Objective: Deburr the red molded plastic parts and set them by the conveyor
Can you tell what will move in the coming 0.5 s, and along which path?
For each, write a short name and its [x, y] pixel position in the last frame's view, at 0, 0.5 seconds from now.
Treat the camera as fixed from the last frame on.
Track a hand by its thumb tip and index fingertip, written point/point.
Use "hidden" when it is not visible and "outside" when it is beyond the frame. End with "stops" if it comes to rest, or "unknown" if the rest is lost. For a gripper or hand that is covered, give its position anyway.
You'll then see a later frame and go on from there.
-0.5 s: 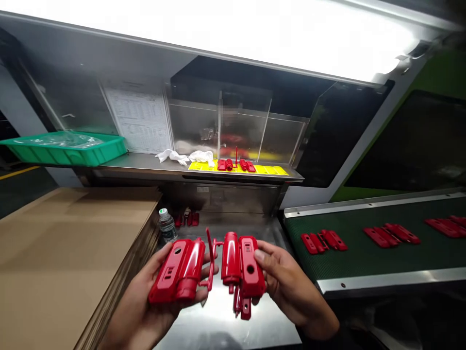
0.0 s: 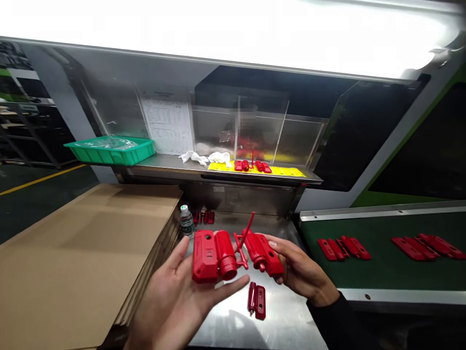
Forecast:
red molded plastic part: [214, 256] [193, 276]
red molded plastic part: [263, 254] [250, 268]
red plastic runner sprue: [243, 243] [227, 277]
left hand: [186, 246]/[207, 233] [183, 261]/[201, 245]
right hand: [267, 245]/[254, 236] [264, 269]/[251, 247]

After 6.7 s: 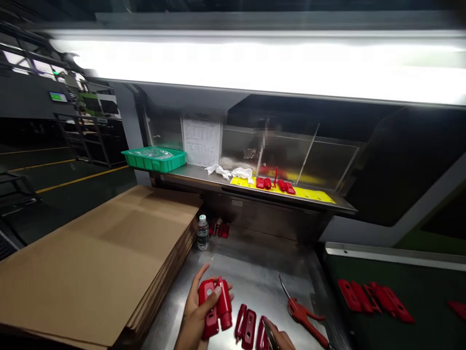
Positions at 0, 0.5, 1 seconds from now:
red molded plastic part: [216, 305] [206, 313] [200, 318]

